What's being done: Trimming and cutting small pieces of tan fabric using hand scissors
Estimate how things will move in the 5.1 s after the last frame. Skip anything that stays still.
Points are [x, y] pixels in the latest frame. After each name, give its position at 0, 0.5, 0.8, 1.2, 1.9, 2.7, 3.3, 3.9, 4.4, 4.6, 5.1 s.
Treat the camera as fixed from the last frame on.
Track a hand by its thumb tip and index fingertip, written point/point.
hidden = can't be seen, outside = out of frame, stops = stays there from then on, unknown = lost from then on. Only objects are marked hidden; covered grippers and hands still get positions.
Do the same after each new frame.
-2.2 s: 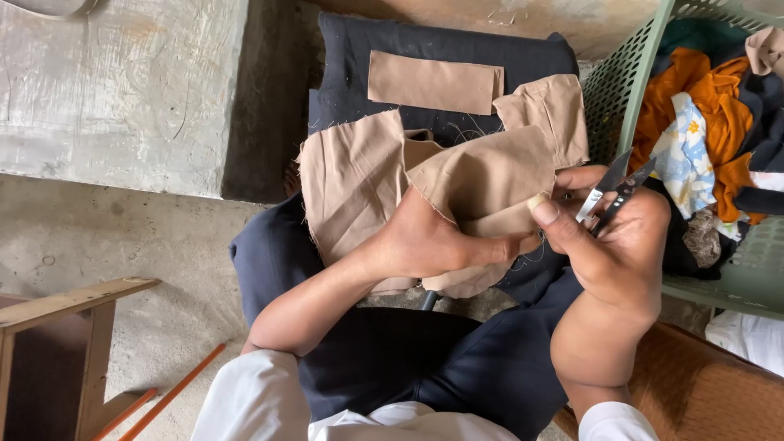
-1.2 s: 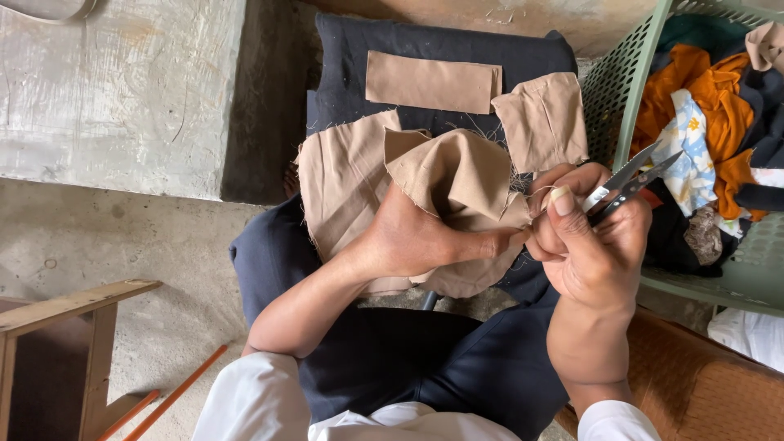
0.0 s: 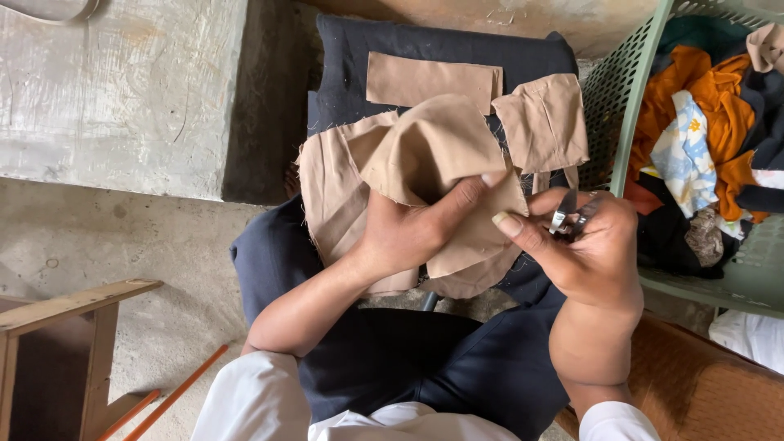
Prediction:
tan fabric piece with curved edge: [447, 165] [434, 165] [438, 171] [427, 165] [430, 174] [482, 149] [503, 101] [494, 100] stops
black thread snips: [572, 217] [587, 216] [585, 215] [571, 211] [531, 174] [619, 152] [688, 135] [693, 131] [699, 134] stops
left hand: [481, 171]/[476, 162] [463, 137]/[464, 156] [442, 128]/[459, 146] [461, 136]/[419, 211] [462, 190]/[459, 176] [423, 185]/[418, 168] [388, 115]/[367, 108] [389, 129]/[382, 86] [392, 140]/[386, 94] stops
right hand: [505, 219]/[527, 240] [511, 219]/[523, 238] [515, 219]/[525, 238] [510, 219]/[565, 250] [493, 191]/[486, 193] [613, 114]/[559, 115] [637, 115]/[635, 128] [621, 112]/[629, 106] [630, 112]/[638, 108] stops

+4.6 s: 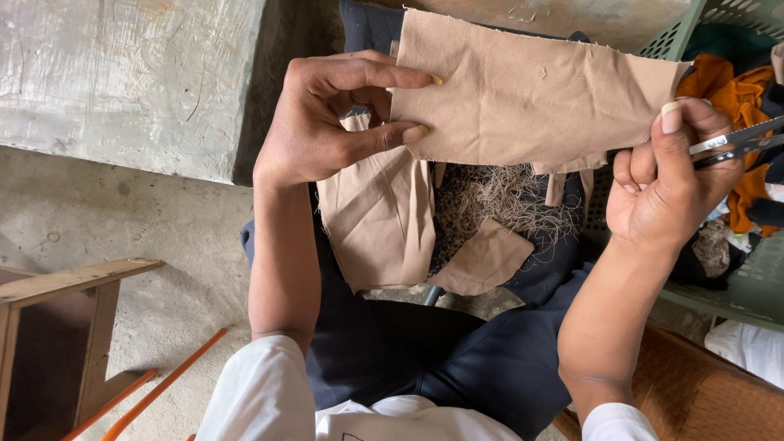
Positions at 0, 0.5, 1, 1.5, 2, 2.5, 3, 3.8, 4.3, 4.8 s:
tan fabric piece with curved edge: [530, 98] [531, 97] [518, 108] [472, 106] [510, 105] [545, 218] [532, 200] [494, 121] [516, 128] [526, 138]
black thread snips: [736, 143] [738, 142] [721, 135] [573, 138] [642, 135] [608, 158] [632, 141] [602, 211] [637, 208] [653, 212]
left hand: [425, 133]/[424, 81] [425, 133]/[424, 80] [425, 136]/[432, 80] [423, 129]/[427, 59] [434, 102]/[426, 62] [486, 224]/[529, 117] [535, 230]/[479, 220] [483, 104]/[444, 164] [536, 166]/[452, 190] [545, 166]/[468, 190]
right hand: [665, 117]/[674, 116] [668, 117]/[674, 118] [653, 104]/[652, 105] [506, 170]/[556, 77] [588, 128]/[589, 146] [549, 174]/[580, 207] [586, 158]/[593, 186] [522, 225]/[534, 212] [568, 207]/[568, 193] [575, 184]/[579, 190]

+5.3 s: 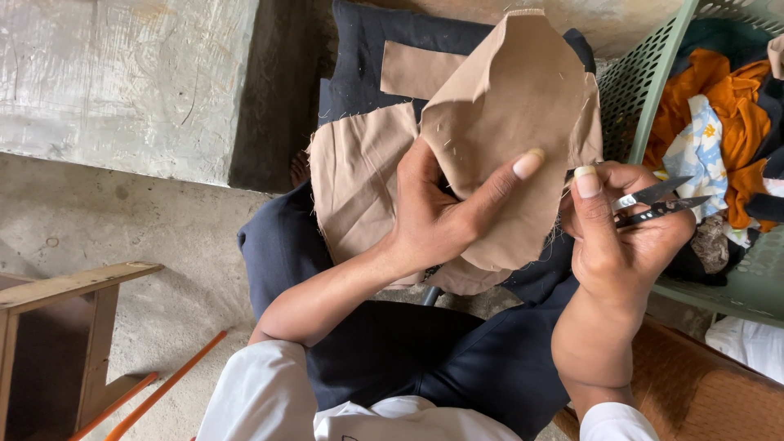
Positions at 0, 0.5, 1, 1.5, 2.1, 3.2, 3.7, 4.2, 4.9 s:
tan fabric piece with curved edge: [514, 132] [525, 136] [516, 136] [526, 155] [544, 163] [507, 128] [475, 130] [496, 170] [513, 177]
black thread snips: [655, 203] [665, 198] [691, 190] [681, 188] [707, 185] [633, 202] [582, 209] [647, 183] [657, 182]
left hand: [529, 158]/[457, 191] [552, 211]/[510, 120] [547, 215]/[519, 150] [552, 232]/[526, 118] [556, 253]/[541, 151] [543, 178]/[489, 209] [511, 139]/[472, 195] [536, 183]/[550, 158] [559, 241]/[553, 170]
right hand: [584, 175]/[578, 188] [609, 167]/[597, 178] [632, 163]/[618, 181] [623, 156]/[610, 176] [647, 153]/[631, 166] [577, 201]/[595, 190] [521, 204]/[589, 237] [576, 169]/[571, 174] [598, 156]/[591, 169]

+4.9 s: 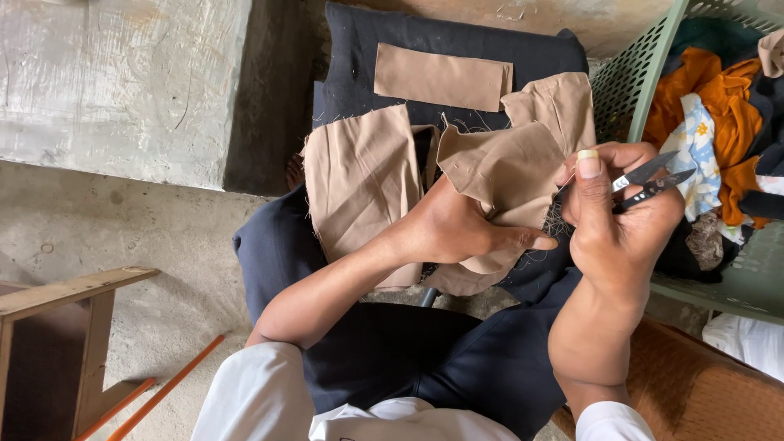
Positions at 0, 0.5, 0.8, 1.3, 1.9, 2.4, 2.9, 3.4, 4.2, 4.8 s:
tan fabric piece with curved edge: [505, 178] [512, 182] [494, 167] [488, 172] [498, 187] [497, 178] [486, 160] [486, 163] [501, 166] [504, 170]
black thread snips: [647, 181] [715, 174] [601, 196] [643, 176] [643, 171] [709, 163] [590, 187] [609, 186] [654, 182] [665, 174]
left hand: [551, 242]/[544, 171] [533, 249]/[548, 166] [524, 219]/[515, 207] [535, 222]/[530, 189] [523, 246]/[526, 189] [522, 241]/[504, 232] [520, 224]/[497, 209] [515, 157]/[533, 155] [528, 186]/[509, 204] [533, 244]/[529, 145]
right hand: [588, 156]/[582, 169] [639, 152]/[632, 171] [531, 205]/[557, 195] [582, 159]/[581, 188] [575, 160]/[576, 174] [619, 145]/[632, 143] [520, 187]/[538, 192] [535, 187]/[549, 189] [579, 156]/[578, 183] [602, 154]/[588, 169]

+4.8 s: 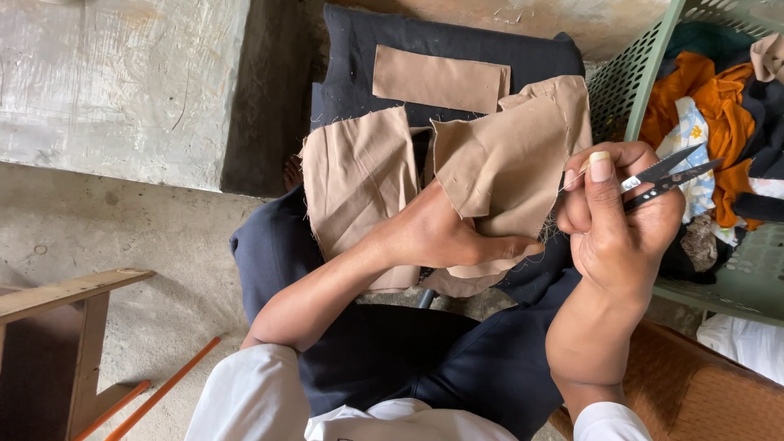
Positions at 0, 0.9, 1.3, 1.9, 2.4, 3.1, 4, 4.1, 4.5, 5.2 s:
tan fabric piece with curved edge: [505, 172] [516, 185] [509, 177] [500, 171] [504, 183] [500, 184] [504, 188] [506, 189] [507, 189] [513, 200]
black thread snips: [664, 176] [666, 173] [747, 185] [607, 208] [614, 207] [647, 181] [662, 178] [662, 179] [691, 182] [696, 183]
left hand: [533, 245]/[529, 147] [530, 263]/[531, 206] [521, 254]/[515, 218] [526, 252]/[522, 182] [534, 221]/[549, 147] [533, 195]/[546, 171] [528, 260]/[547, 160] [530, 263]/[549, 172] [526, 257]/[542, 171] [520, 270]/[538, 203]
right hand: [601, 157]/[588, 171] [603, 159]/[599, 170] [709, 138]/[703, 152] [535, 211]/[551, 211] [542, 208]/[553, 212] [575, 159]/[575, 175] [596, 157]/[592, 171] [596, 157]/[592, 171] [623, 154]/[616, 169] [652, 153]/[643, 177]

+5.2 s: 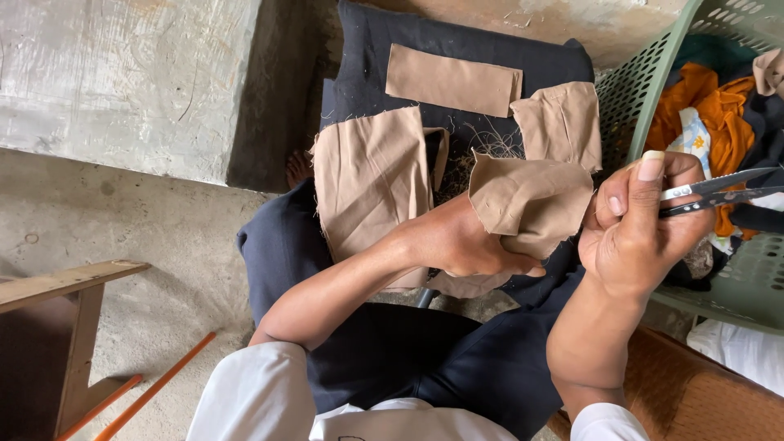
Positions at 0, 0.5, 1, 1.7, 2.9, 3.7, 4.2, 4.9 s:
tan fabric piece with curved edge: [532, 202] [500, 163] [483, 142] [485, 144] [465, 141] [467, 142] [476, 152] [502, 172]
black thread snips: [717, 192] [700, 171] [590, 218] [608, 229] [621, 242] [621, 228] [636, 234] [650, 225]
left hand: [538, 272]/[556, 206] [538, 211]/[534, 97] [545, 174]/[538, 82] [536, 165]/[526, 166] [509, 144]/[520, 126] [508, 125]/[511, 124] [531, 146]/[521, 142] [544, 202]/[523, 181]
right hand: [674, 161]/[663, 185] [613, 157]/[630, 123] [526, 212]/[545, 225] [536, 220]/[549, 240] [553, 202]/[558, 218] [559, 213]/[562, 190] [566, 200]/[574, 207] [577, 226]/[578, 206]

